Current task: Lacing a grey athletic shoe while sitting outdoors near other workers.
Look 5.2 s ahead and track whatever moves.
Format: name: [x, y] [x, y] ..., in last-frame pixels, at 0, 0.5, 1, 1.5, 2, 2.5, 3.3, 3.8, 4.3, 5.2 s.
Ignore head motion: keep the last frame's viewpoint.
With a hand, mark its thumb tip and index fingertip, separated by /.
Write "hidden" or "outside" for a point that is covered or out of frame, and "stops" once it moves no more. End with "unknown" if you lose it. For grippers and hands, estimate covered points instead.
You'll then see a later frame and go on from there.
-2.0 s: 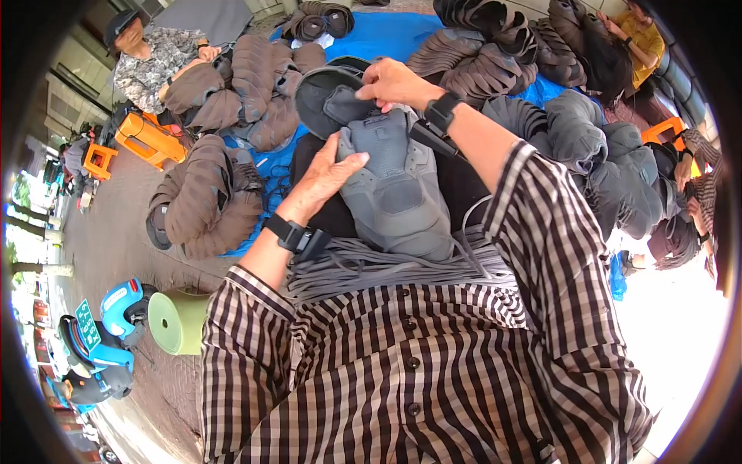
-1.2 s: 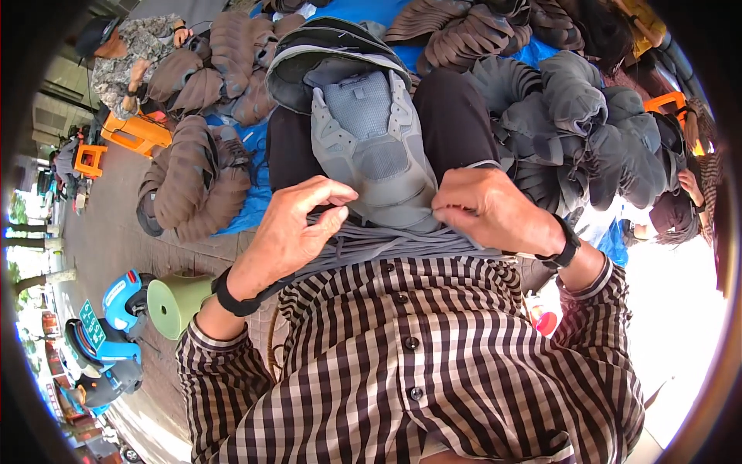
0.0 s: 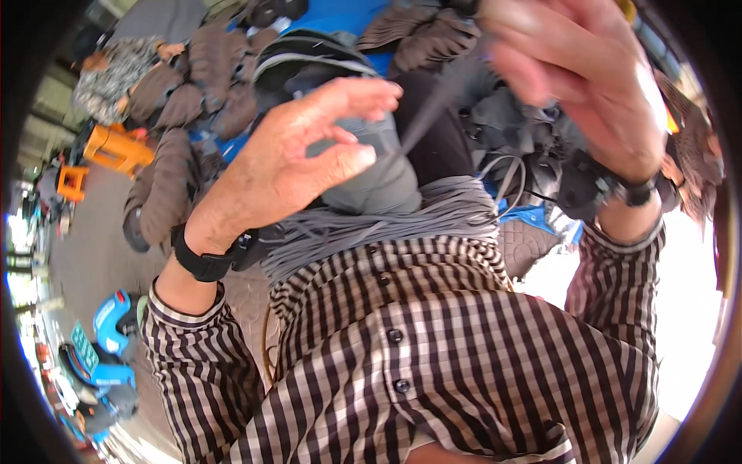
grey athletic shoe upper: [369, 166] [369, 166] [369, 166] [369, 166] [369, 166] [369, 166] [369, 166] [369, 166] [369, 166] [359, 153]
grey shoelace: [413, 137] [560, 165] [389, 63] [305, 135] [281, 207] [405, 147] [402, 141] [403, 145] [401, 153] [387, 146]
left hand: [370, 147]/[393, 114] [120, 119]/[147, 84] [89, 175]/[95, 180] [76, 271]/[82, 272] [148, 206]/[149, 197] [368, 115]/[371, 112] [371, 122]/[375, 121] [375, 127]/[375, 130] [375, 132]/[376, 135] [354, 132]/[341, 110]

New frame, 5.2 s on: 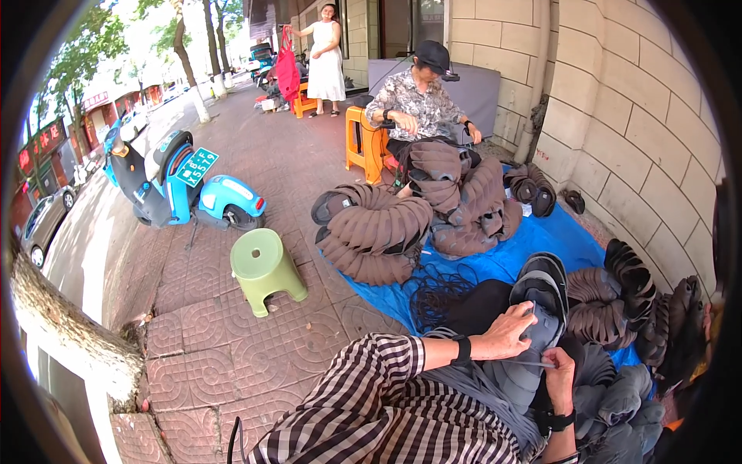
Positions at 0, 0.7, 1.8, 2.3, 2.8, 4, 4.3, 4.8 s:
grey shoelace: [527, 363] [524, 364] [511, 340] [519, 361] stops
left hand: [525, 340]/[532, 321] [521, 341]/[531, 323] [509, 328]/[519, 314] [515, 345]/[525, 319] stops
right hand: [543, 360]/[544, 357] [541, 363]/[542, 361] [537, 345]/[538, 343] [538, 356]/[540, 352] [539, 361]/[540, 355] stops

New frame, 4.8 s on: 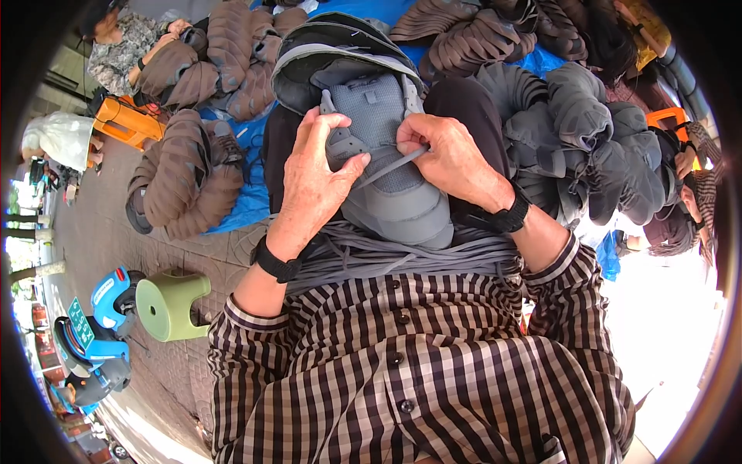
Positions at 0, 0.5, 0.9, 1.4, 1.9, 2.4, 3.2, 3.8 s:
grey shoelace: [386, 171] [381, 172] [378, 172] [375, 166] [381, 155] [409, 152] [413, 163] [387, 159]
left hand: [364, 161]/[344, 120] [362, 161]/[344, 123] [362, 160]/[345, 122] [362, 159]/[348, 122] [363, 153]/[360, 138] [391, 147]/[386, 141] [398, 147]/[385, 142] [368, 155]/[365, 141]
right hand: [419, 151]/[409, 144] [414, 145]/[403, 140] [405, 145]/[396, 136] [402, 143]/[392, 137] [411, 142]/[405, 135] [417, 145]/[409, 139] [415, 168]/[408, 160] [413, 179]/[401, 171]

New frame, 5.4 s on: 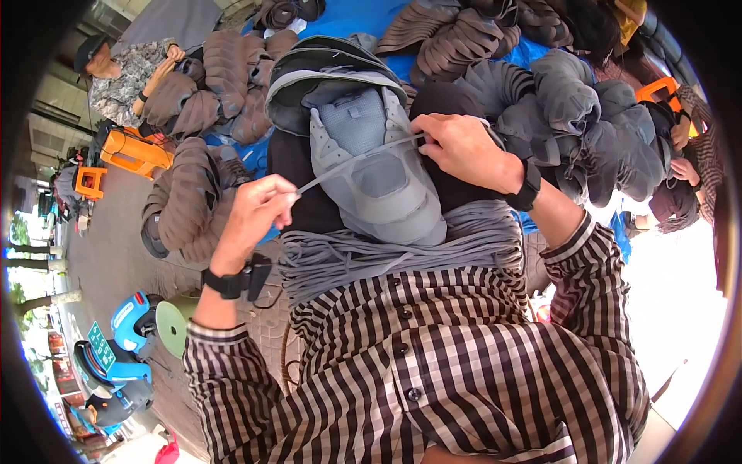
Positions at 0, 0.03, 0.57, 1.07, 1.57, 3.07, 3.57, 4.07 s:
grey shoelace: [358, 158] [356, 159] [355, 159] [374, 148] [416, 142] [375, 137] [382, 145] [377, 145]
left hand: [292, 193]/[294, 197] [281, 197]/[283, 202] [231, 241]/[233, 241] [229, 252]/[222, 237] [186, 264]/[183, 246] [203, 279]/[208, 283] [191, 318]/[195, 321] [185, 312]/[184, 310]
right hand: [428, 151]/[420, 133] [430, 150]/[422, 133] [471, 106]/[470, 102] [583, 102]/[582, 98] [637, 130]/[636, 123] unknown

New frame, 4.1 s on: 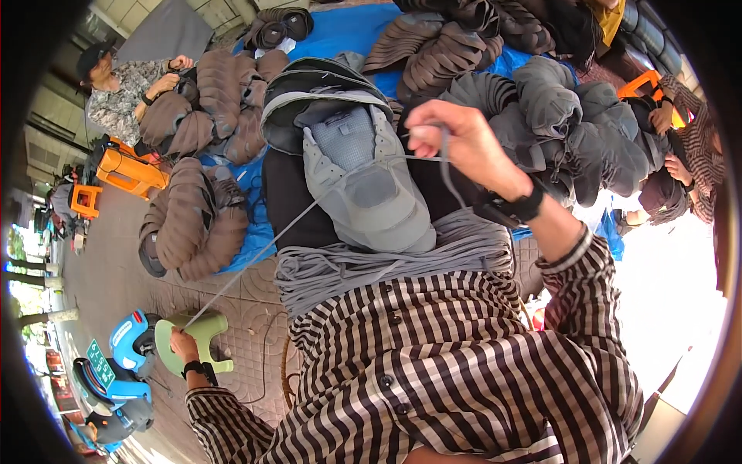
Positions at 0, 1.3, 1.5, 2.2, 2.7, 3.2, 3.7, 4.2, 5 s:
grey shoelace: [362, 165] [362, 169] [364, 169] [364, 170] [361, 172] [371, 168] [364, 171] [365, 173] [341, 209]
left hand: [181, 332]/[180, 330] [331, 183]/[326, 182] [332, 181]/[327, 181] [335, 178]/[332, 182] [324, 181]/[332, 170] [338, 187]/[352, 164] [328, 186]/[331, 170] [333, 196]/[329, 180] [339, 186]/[335, 187]
right hand: [418, 130]/[413, 127] [389, 162]/[392, 159] [388, 163]/[388, 158] [384, 168]/[397, 165] [384, 169]/[394, 167] [388, 168]/[393, 162] [390, 136]/[381, 127] [396, 168]/[381, 155] [381, 170]/[387, 165]

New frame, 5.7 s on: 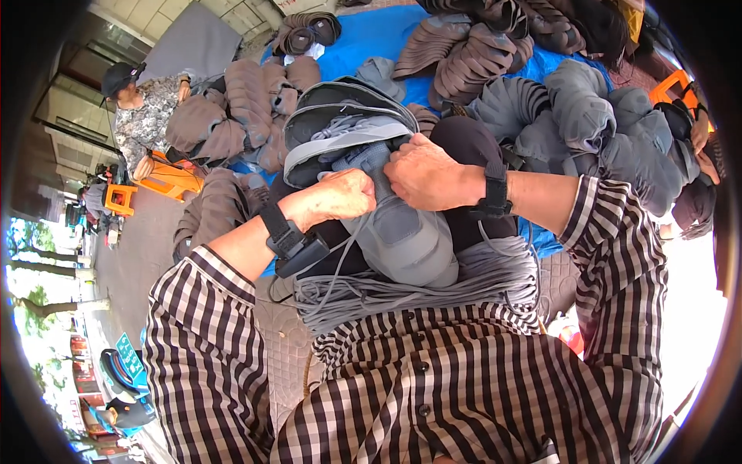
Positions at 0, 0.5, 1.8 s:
grey shoelace: [362, 226] [386, 195] [387, 189]
left hand: [367, 209]/[364, 211] [377, 150]/[375, 160] [362, 111]/[364, 113]
right hand: [401, 189]/[405, 184] [385, 144]/[389, 158] [372, 114]/[364, 125]

